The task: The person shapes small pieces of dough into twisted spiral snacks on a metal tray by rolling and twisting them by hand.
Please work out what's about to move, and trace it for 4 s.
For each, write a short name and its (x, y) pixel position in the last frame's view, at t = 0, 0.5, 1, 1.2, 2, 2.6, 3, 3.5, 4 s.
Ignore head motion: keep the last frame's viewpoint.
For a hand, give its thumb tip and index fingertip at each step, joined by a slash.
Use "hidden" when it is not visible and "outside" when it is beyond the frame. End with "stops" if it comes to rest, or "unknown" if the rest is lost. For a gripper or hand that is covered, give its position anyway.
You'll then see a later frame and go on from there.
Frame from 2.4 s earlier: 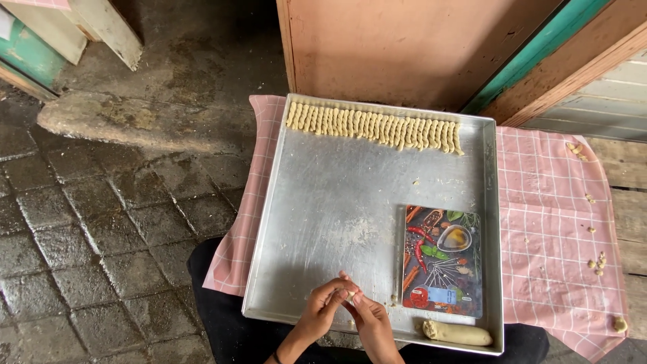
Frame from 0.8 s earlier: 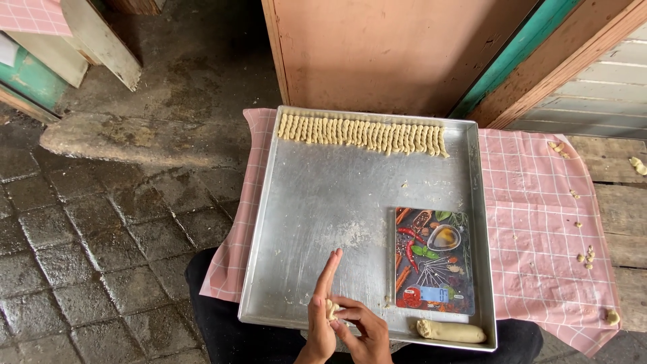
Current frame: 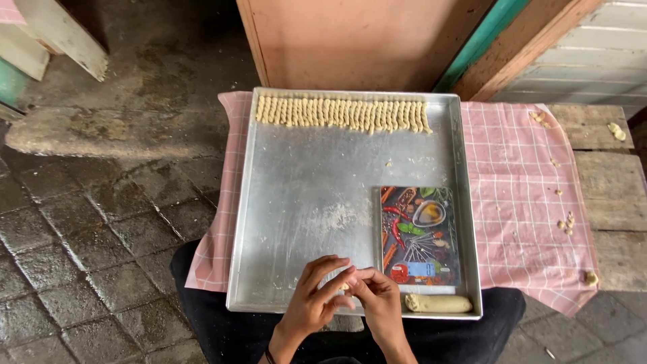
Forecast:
left hand: (354, 295)/(356, 271) (348, 294)/(360, 277) (341, 285)/(343, 276) (341, 289)/(350, 271) (348, 293)/(343, 276) (339, 296)/(354, 281) (351, 297)/(360, 275) (346, 296)/(345, 279) (336, 298)/(349, 287)
right hand: (351, 279)/(347, 279) (349, 291)/(345, 279) (342, 296)/(344, 275) (342, 297)/(349, 289) (345, 284)/(342, 279) (339, 299)/(347, 295) (341, 298)/(340, 270) (343, 293)/(336, 284) (345, 313)/(355, 287)

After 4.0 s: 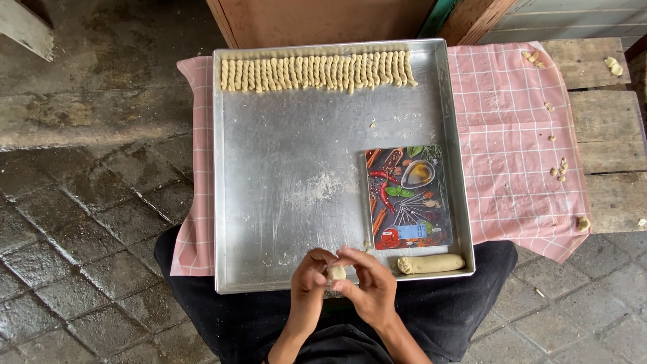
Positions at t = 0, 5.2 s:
small piece of dough: (337, 273) (308, 294)
left hand: (321, 278)/(335, 264) (295, 243)/(311, 227)
right hand: (332, 291)/(341, 265) (301, 293)/(304, 264)

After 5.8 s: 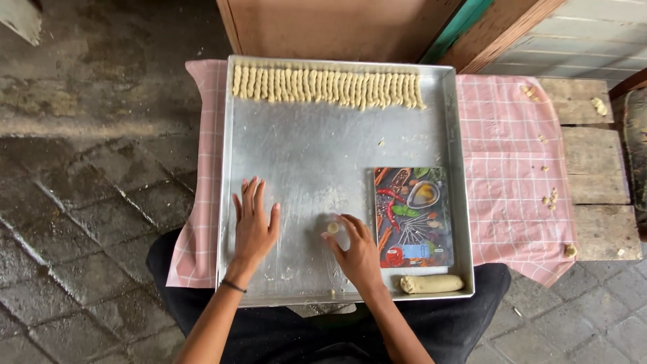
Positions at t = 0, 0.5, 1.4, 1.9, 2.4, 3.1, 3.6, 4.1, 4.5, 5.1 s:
right hand: (328, 234)/(335, 218) (298, 165)/(318, 141) (286, 145)/(307, 118) (333, 218)/(331, 188) (317, 175)/(316, 155) (314, 199)/(324, 175) (316, 202)/(325, 179) (314, 197)/(321, 174) (305, 173)/(316, 149) (305, 194)/(316, 168)

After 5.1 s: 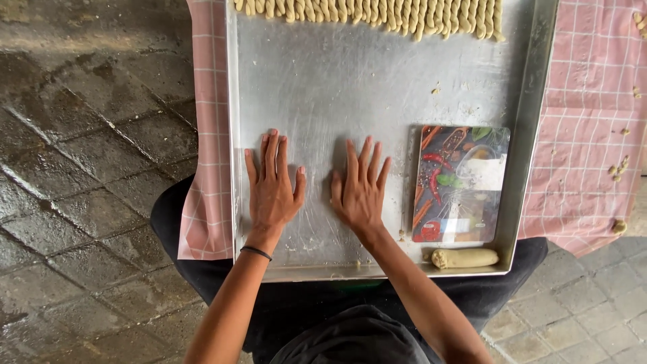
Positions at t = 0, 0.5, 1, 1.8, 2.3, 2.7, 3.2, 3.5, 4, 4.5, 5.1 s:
small piece of dough: hidden hidden hidden hidden (355, 204) (363, 217) (378, 240) (387, 254) (387, 263) (379, 262) (378, 265)
left hand: (301, 168)/(284, 139) (301, 167)/(284, 138) (300, 169)/(284, 141) (373, 224)/(351, 189) (367, 240)/(344, 205) (348, 217)/(354, 199) (374, 240)/(375, 226) (388, 270)/(394, 242) (385, 275)/(383, 253) (382, 272)/(377, 254) (370, 265)/(373, 251)
right hand: (333, 168)/(350, 136) (332, 170)/(351, 138) (322, 163)/(344, 128) (348, 214)/(351, 183) (355, 231)/(371, 194) (366, 212)/(366, 204) (378, 252)/(379, 246) (381, 268)/(386, 255) (392, 273)/(397, 258) (385, 271)/(388, 260) (375, 290)/(374, 275)

